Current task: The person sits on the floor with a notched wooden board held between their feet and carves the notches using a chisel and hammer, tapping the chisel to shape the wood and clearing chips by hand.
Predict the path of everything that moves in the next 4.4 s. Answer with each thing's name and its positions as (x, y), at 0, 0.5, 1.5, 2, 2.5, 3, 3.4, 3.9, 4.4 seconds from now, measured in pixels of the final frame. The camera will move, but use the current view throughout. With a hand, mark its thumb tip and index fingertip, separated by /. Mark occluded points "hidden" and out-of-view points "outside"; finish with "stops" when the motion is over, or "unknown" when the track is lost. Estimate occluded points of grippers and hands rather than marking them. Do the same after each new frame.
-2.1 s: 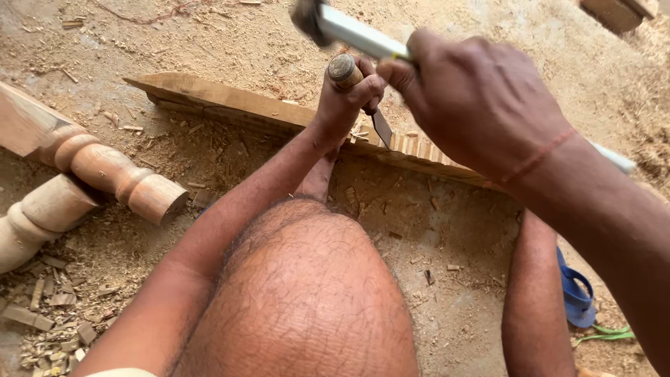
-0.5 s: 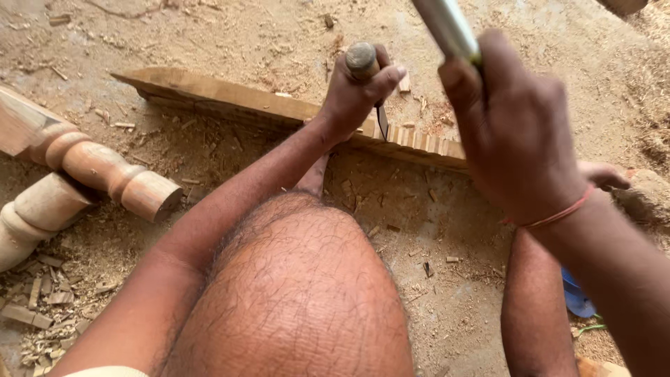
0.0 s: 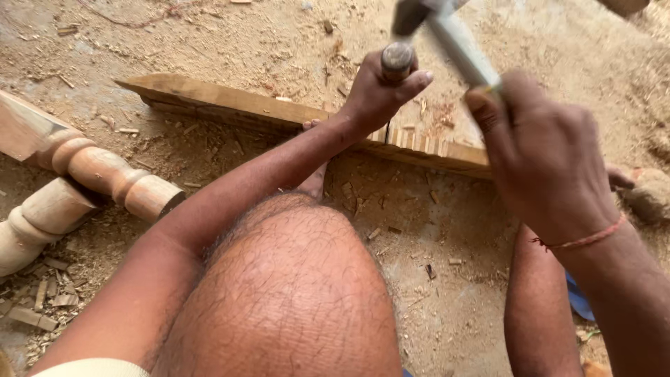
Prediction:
steel claw hammer: (476, 73) (504, 85) (434, 277) (425, 270) (522, 182) (468, 111) (444, 107) (447, 71) (451, 33)
wooden-handled chisel: (393, 86) (402, 89) (369, 81) (372, 92) (385, 93) (391, 98) hidden hidden hidden
left hand: (426, 72)/(410, 82) (439, 76)/(422, 86) (396, 45)/(381, 62) (400, 68)/(390, 81) (418, 75)/(407, 90) (422, 78)/(411, 93) (401, 84)/(389, 100) (616, 206)/(594, 212) (416, 78)/(405, 90)
right hand: (478, 97)/(489, 122) (503, 106)/(508, 129) (430, 287)/(412, 299) (420, 281)/(404, 293) (500, 211)/(471, 211) (479, 147)/(487, 166) (557, 123)/(574, 133) (664, 128)/(662, 151) (500, 129)/(503, 148)

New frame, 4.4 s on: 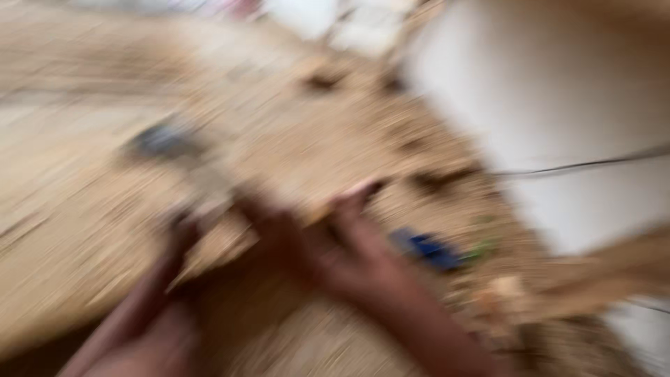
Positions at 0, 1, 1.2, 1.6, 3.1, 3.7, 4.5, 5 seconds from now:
steel claw hammer: (204, 178) (312, 315) (309, 315) (294, 255) (295, 321) (292, 330) (298, 331) (299, 332)
wooden-handled chisel: hidden (180, 227) (186, 230) (193, 225) (117, 267) (137, 223) (142, 230) (131, 242)
left hand: (218, 203)/(216, 213) (179, 201)/(177, 214) (190, 204)/(187, 220) (204, 199)/(203, 215) (161, 265)/(146, 262) (167, 226)/(149, 231) (141, 204)/(135, 211) (109, 208)/(112, 229)
right hand: (269, 205)/(285, 210) (312, 326)/(311, 349) (311, 327)/(309, 347) (298, 272)/(301, 290) (297, 329)/(296, 349) (289, 336)/(293, 352) (292, 344)/(302, 358) (292, 345)/(304, 357)

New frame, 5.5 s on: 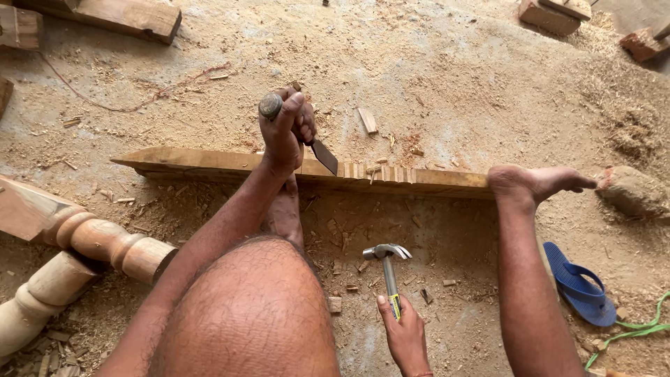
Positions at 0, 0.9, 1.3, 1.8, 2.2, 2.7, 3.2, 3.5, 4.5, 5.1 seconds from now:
steel claw hammer: (393, 291) (392, 290) (392, 290) (439, 164) (330, 101) (288, 73) (256, 56) (260, 83) (257, 98) (243, 85)
wooden-handled chisel: (301, 134) (305, 139) (305, 137) (318, 128) (313, 133) (304, 131) (297, 140) stops
left hand: (299, 97)/(295, 117) (302, 103)/(298, 120) (301, 102)/(300, 120) (332, 89)/(327, 107) (323, 96)/(323, 114) (311, 97)/(314, 111) (297, 104)/(298, 114) (289, 111)/(290, 114) (281, 113)/(282, 119) (285, 115)/(285, 124)
right hand: (381, 297)/(384, 314) (382, 299)/(385, 315) (382, 299)/(386, 315) (425, 191)/(419, 209) (334, 111)/(362, 124) (300, 93)/(332, 104) (267, 85)/(301, 95) (267, 101)/(305, 108) (249, 104)/(288, 110) (241, 97)/(278, 101)

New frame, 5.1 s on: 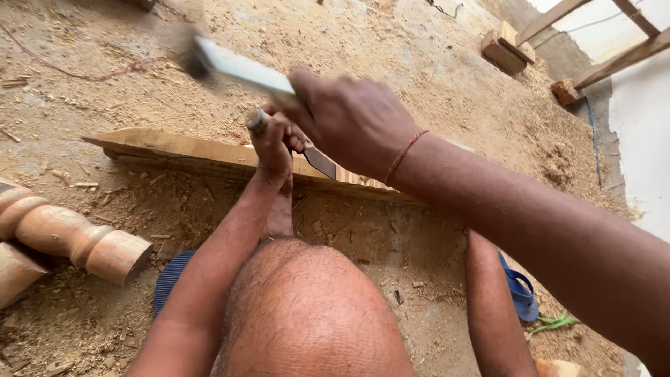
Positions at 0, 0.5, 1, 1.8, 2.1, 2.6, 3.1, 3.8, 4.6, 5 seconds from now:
steel claw hammer: (277, 86) (299, 90) (319, 98) (416, 111) (428, 128) (424, 258) (415, 286) (437, 209) (399, 121) (401, 130)
wooden-handled chisel: (294, 145) (298, 146) (306, 144) (338, 140) (346, 141) (326, 127) (330, 142) (330, 140) (329, 141) (334, 141)
left hand: (286, 114)/(285, 124) (295, 116)/(293, 122) (309, 115)/(309, 119) (358, 117)/(354, 129) (365, 120)/(361, 131) (331, 90)/(325, 106) (344, 113)/(333, 129) (349, 112)/(341, 126) (347, 113)/(343, 124) (354, 115)/(352, 123)
right hand: (278, 99)/(306, 106) (298, 106)/(327, 117) (322, 110)/(348, 122) (420, 139)/(421, 155) (435, 152)/(433, 171) (417, 267)/(404, 283) (411, 296)/(397, 308) (435, 232)/(419, 238) (402, 140)/(406, 153) (410, 147)/(413, 159)

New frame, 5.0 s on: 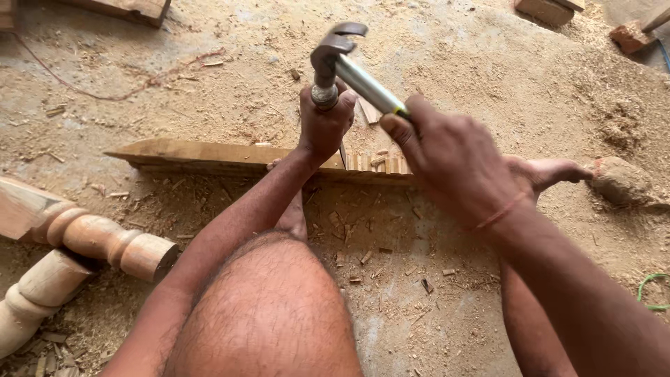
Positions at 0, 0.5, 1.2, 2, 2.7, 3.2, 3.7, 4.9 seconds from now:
steel claw hammer: (387, 103) (444, 75) (417, 84) (449, 200) (436, 231) (432, 152) (424, 297) (379, 272)
wooden-handled chisel: (333, 126) (338, 121) (344, 122) (314, 109) (335, 132) (345, 135) (271, 51) hidden
left hand: (350, 95)/(349, 104) (359, 94)/(357, 107) (365, 94)/(363, 106) (296, 62)/(304, 84) (356, 105)/(351, 120) (367, 112)/(365, 122) (298, 50)/(285, 68) (150, 249)/(134, 211)
right hand: (397, 119)/(407, 134) (428, 98)/(423, 117) (424, 108)/(428, 127) (445, 219)/(428, 230) (435, 250)/(423, 261) (432, 167)/(427, 175) (420, 300)/(403, 312) (370, 261)/(369, 271)

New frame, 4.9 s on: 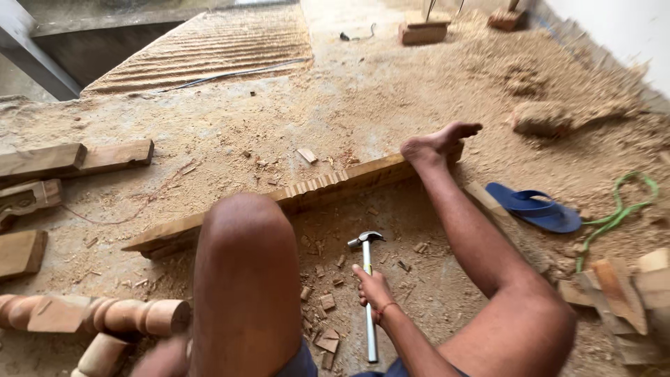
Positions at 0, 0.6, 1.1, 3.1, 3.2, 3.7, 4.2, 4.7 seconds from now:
steel claw hammer: (367, 274) (358, 284) (360, 287) hidden hidden (368, 295) (359, 287) (350, 279)
left hand: (174, 322)/(157, 296) (206, 362)/(188, 344) (165, 308)/(153, 296) unknown
right hand: (354, 267)/(359, 278) (339, 266)/(348, 277) (355, 308)/(370, 302) (413, 188)/(430, 186) (398, 213)/(414, 210) (364, 316)/(375, 306) (340, 292)/(347, 295) (345, 316)/(357, 321)

